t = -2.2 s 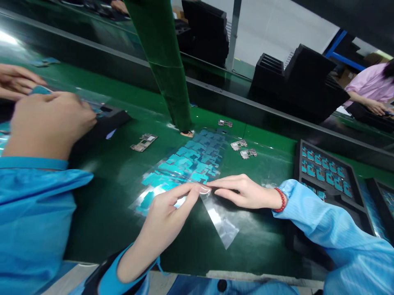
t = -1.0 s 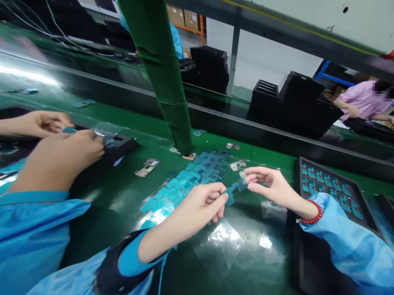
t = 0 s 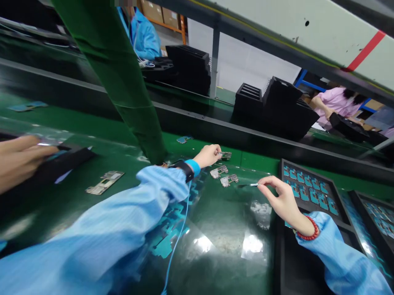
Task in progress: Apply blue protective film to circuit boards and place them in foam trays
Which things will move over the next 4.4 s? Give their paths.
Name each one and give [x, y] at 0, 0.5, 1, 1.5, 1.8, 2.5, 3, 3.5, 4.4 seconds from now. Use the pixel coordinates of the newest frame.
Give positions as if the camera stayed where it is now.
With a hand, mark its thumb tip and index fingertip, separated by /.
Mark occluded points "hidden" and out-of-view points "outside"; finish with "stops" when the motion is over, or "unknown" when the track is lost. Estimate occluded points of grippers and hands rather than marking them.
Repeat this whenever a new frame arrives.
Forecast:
blue protective film piece: [247, 185] [227, 193] [214, 205] [212, 205] stops
circuit board with silver shields: [225, 156] [209, 197] [204, 196] [209, 199] [210, 202] stops
left hand: [227, 153]/[225, 152] [210, 196]/[208, 192] [203, 205]/[205, 198] [202, 206]/[206, 197] [202, 214]/[207, 198] [202, 214]/[206, 199] [201, 215]/[205, 200] [202, 215]/[206, 201] [204, 215]/[204, 202]
right hand: [261, 186]/[260, 188] [242, 193]/[243, 194] [228, 201]/[230, 200] [226, 202]/[229, 198] [226, 203]/[229, 199] [224, 203]/[227, 201] stops

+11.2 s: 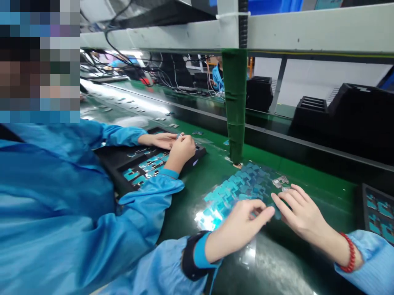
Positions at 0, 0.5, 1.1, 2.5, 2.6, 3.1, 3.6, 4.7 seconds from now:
blue protective film piece: [276, 212] [305, 223] [321, 222] [331, 216] [328, 213] [288, 209] [281, 205] [278, 205]
circuit board with silver shields: [290, 189] [290, 189] [290, 189] [295, 191] [296, 195] [284, 199] [280, 200] [278, 201]
left hand: [273, 210]/[266, 224] [300, 226]/[292, 239] [316, 222]/[306, 232] [296, 193]/[292, 190] [296, 195]/[292, 193] [282, 201]/[277, 199] [273, 201]/[274, 198] [273, 211]/[275, 197]
right hand: [283, 207]/[272, 199] [315, 228]/[306, 213] [334, 225]/[334, 230] [348, 222]/[342, 224] [349, 221]/[346, 225] [302, 208]/[303, 211] [293, 205]/[295, 208] [291, 205]/[294, 207]

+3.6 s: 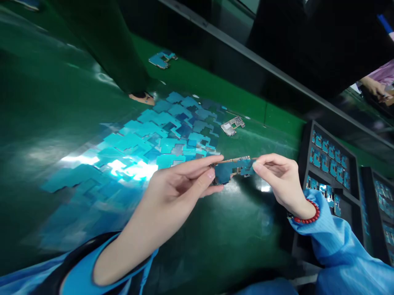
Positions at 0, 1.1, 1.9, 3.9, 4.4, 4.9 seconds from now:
blue protective film piece: [233, 170] [230, 170] [229, 170] [318, 159] [348, 215] [366, 220]
circuit board with silver shields: [232, 166] [230, 168] [229, 168] [318, 159] [348, 215] [367, 221]
left hand: [220, 171]/[223, 159] [221, 184]/[224, 160] [221, 185]/[224, 162] unknown
right hand: [252, 167]/[253, 168] [249, 166]/[252, 168] [249, 169]/[251, 167] [340, 168]/[327, 160] [344, 215]/[349, 205] [348, 211]/[348, 201]

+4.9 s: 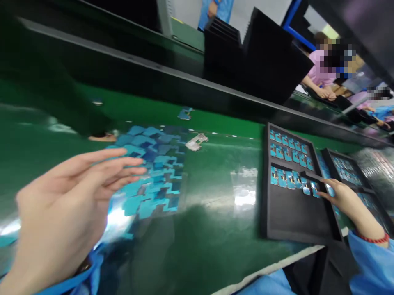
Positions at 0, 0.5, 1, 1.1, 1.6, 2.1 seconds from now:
blue protective film piece: hidden hidden [147, 178] [149, 172] [182, 174] [167, 192]
left hand: [124, 164]/[118, 155] [102, 158]/[104, 149] [123, 182]/[123, 199] [127, 179]/[141, 185] [124, 190]/[135, 198] [165, 188]/[170, 205]
right hand: [314, 187]/[313, 179] [151, 226]/[151, 187] [184, 181]/[166, 178] [183, 182]/[163, 175] [191, 150]/[188, 170] [166, 206]/[182, 194]

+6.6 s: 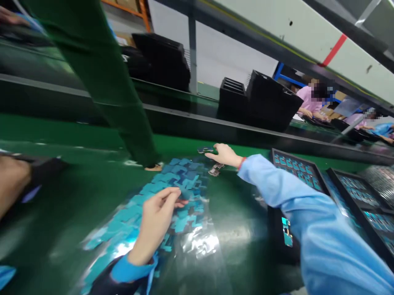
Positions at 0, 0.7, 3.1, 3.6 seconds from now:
blue-covered circuit board: [206, 151] [268, 170] hidden hidden
right hand: [208, 158]/[214, 154] [265, 181]/[260, 154] unknown

